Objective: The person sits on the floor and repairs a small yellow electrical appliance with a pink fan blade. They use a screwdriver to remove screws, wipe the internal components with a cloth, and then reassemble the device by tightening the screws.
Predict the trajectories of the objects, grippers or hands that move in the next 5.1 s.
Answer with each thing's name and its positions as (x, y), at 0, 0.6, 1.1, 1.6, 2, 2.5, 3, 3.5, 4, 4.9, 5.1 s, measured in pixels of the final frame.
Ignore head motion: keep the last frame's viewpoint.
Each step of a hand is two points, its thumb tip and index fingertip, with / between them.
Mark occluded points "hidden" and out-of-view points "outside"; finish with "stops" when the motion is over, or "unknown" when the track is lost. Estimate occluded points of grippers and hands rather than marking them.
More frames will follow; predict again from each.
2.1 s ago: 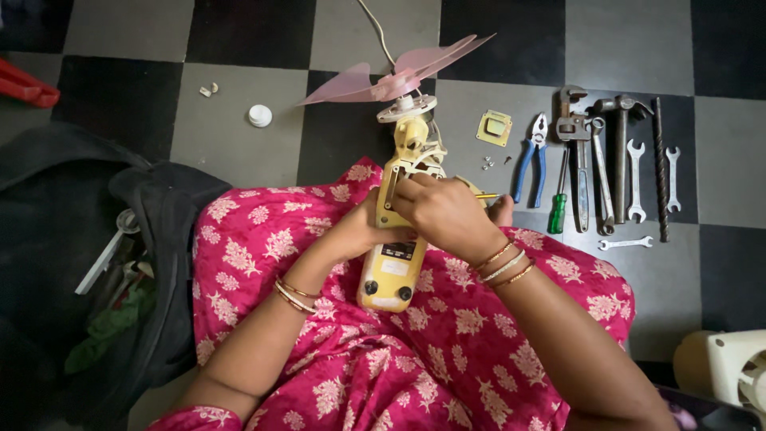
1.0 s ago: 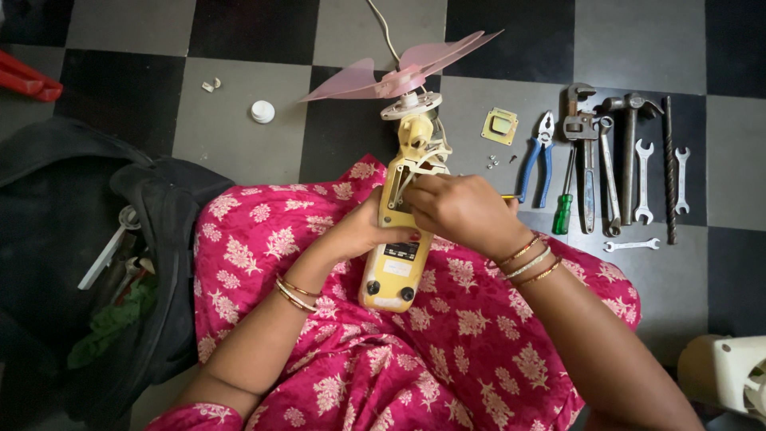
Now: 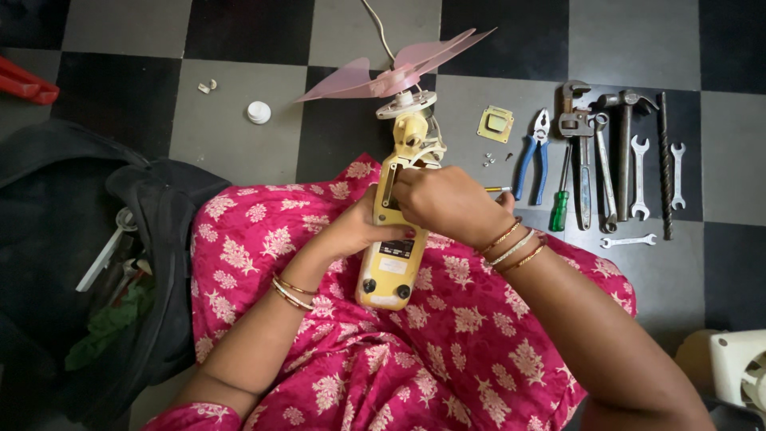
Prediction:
yellow fan with pink blades: (399, 196) (398, 197) (398, 198) (404, 196) (402, 198) (403, 193) (402, 199) (402, 196) (403, 201) (405, 180) (407, 177)
small yellow screwdriver: (492, 189) (495, 196) (488, 188) (467, 189) hidden hidden hidden hidden hidden (449, 266) (449, 299)
small metal screw: hidden hidden hidden hidden (530, 125) hidden hidden hidden (513, 106) stops
left hand: (408, 234)/(402, 189) (408, 234)/(404, 189) (409, 236)/(404, 191) (408, 235)/(409, 196) (406, 232)/(410, 204) (401, 236)/(399, 191) (399, 245)/(399, 198) (400, 243)/(398, 191) (401, 248)/(399, 197) (401, 242)/(405, 206) (406, 233)/(406, 195)
right hand: (406, 206)/(408, 198) (409, 209)/(396, 202) (410, 209)/(409, 204) (446, 189)/(445, 177) (530, 126)/(534, 118) (528, 106)/(524, 101) (505, 124)/(509, 122) (510, 125)/(518, 122) (544, 95)/(543, 90) (460, 293)/(475, 290) (463, 316)/(464, 300)

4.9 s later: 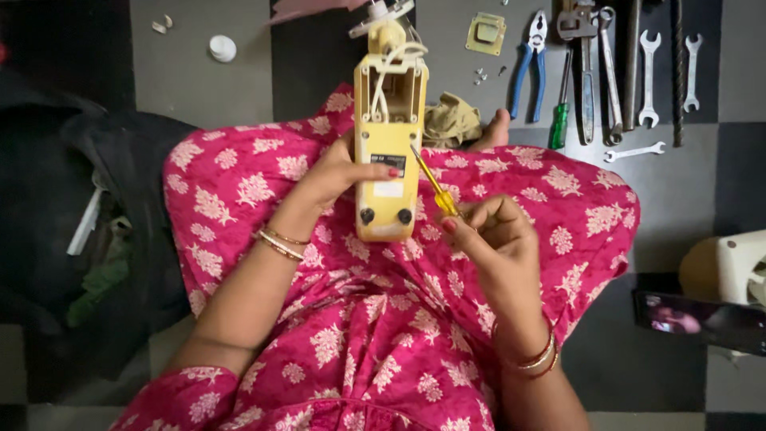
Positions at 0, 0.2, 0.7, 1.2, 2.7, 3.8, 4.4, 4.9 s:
yellow fan with pink blades: (389, 105) (390, 101) (386, 94) (388, 94) (389, 96) (385, 85) stops
small yellow screwdriver: (439, 192) (447, 228) (436, 249) (430, 244) (547, 86) stops
green-handled screwdriver: (561, 105) (561, 105) (561, 105) (561, 105) (554, 123) (595, 51) (464, 255) (454, 263)
left hand: (391, 175)/(393, 135) (395, 165)/(393, 124) (390, 158)/(391, 131) (394, 159)/(392, 132) (393, 163)/(398, 138) (391, 154)/(393, 128) stops
right hand: (455, 220)/(471, 216) (462, 246)/(461, 230) (436, 261)/(439, 244) (427, 257)/(432, 240) (549, 102)/(576, 101) (605, 26)/(615, 29) (466, 268)/(485, 262) (454, 281)/(465, 272)

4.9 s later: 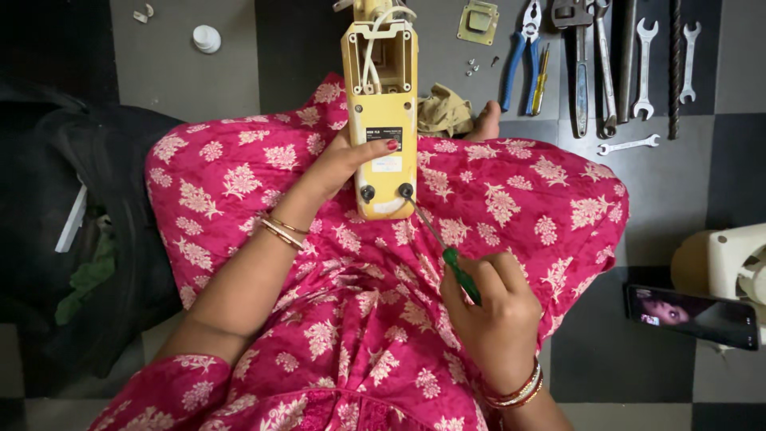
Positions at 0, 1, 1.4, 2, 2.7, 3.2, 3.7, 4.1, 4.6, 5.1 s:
green-handled screwdriver: (450, 255) (423, 248) (428, 244) (442, 245) (431, 245) (438, 241) (442, 242) (432, 250) (429, 244) (431, 243)
right hand: (451, 273)/(462, 263) (414, 263)/(448, 287) (446, 264)/(440, 253) (462, 240)/(469, 219) (443, 273)/(437, 257) (432, 243)/(436, 228) (429, 244)/(448, 239) (443, 274)/(426, 260) (435, 278)/(447, 246) (464, 283)/(437, 246)

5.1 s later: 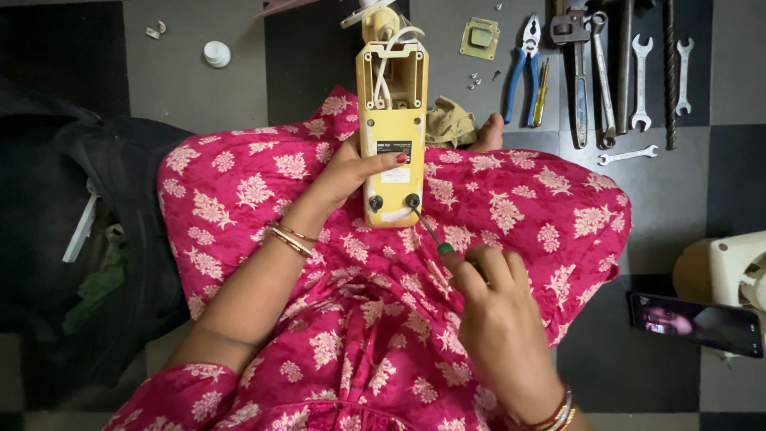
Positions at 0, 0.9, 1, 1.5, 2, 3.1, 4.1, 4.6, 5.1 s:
green-handled screwdriver: (444, 249) (447, 250) (440, 243) (454, 248) (449, 251) (470, 251) (502, 214) (498, 214) (501, 181)
right hand: (475, 289)/(448, 253) (467, 275)/(464, 267) (453, 282)/(442, 263) (471, 262)/(486, 246) (454, 265)/(464, 245) (448, 250)/(454, 238) (490, 203)/(483, 202) (492, 202)/(480, 204) (486, 179)/(480, 194)

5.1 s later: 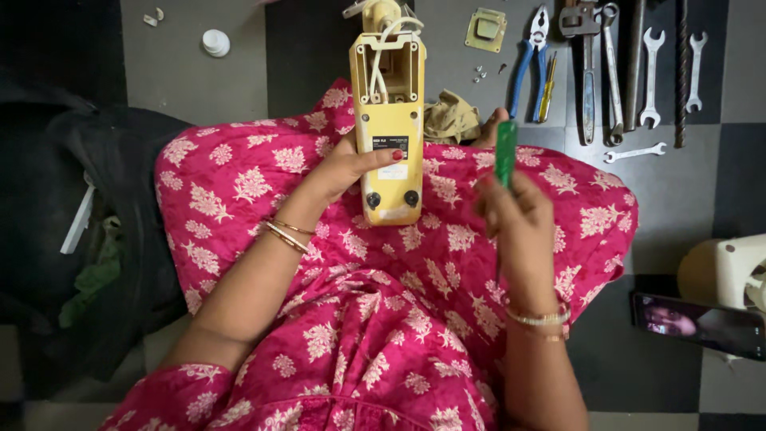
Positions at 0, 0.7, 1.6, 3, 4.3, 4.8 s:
green-handled screwdriver: (503, 183) (414, 205) outside outside (398, 120) (387, 134)
right hand: (488, 181)/(481, 196) (408, 223)/(423, 212) outside outside (395, 142)/(403, 105) (390, 164)/(371, 142)

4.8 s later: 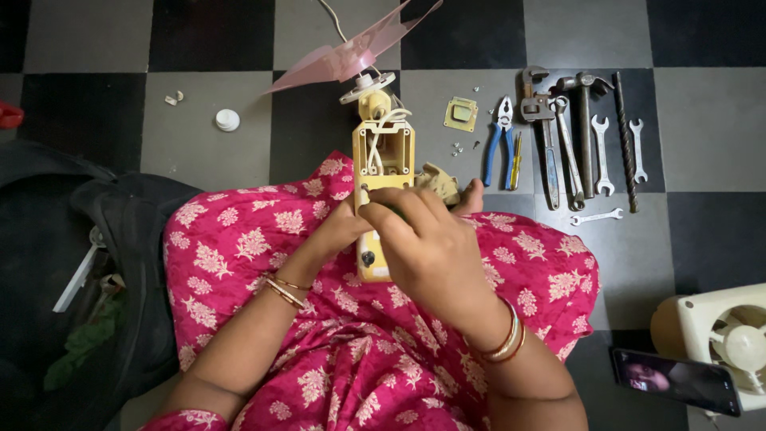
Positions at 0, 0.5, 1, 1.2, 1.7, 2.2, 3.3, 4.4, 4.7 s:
green-handled screwdriver: (385, 204) (394, 207) (388, 202) (388, 204) (386, 209) (403, 192) (370, 193) (379, 192) (385, 198)
right hand: (387, 227)/(373, 210) (411, 210)/(413, 227) (407, 221)/(423, 216) (430, 228)/(422, 216) (373, 196)/(380, 187) (378, 176)/(402, 173) (396, 212)/(379, 195) (382, 218)/(402, 199) (401, 210)/(421, 211)

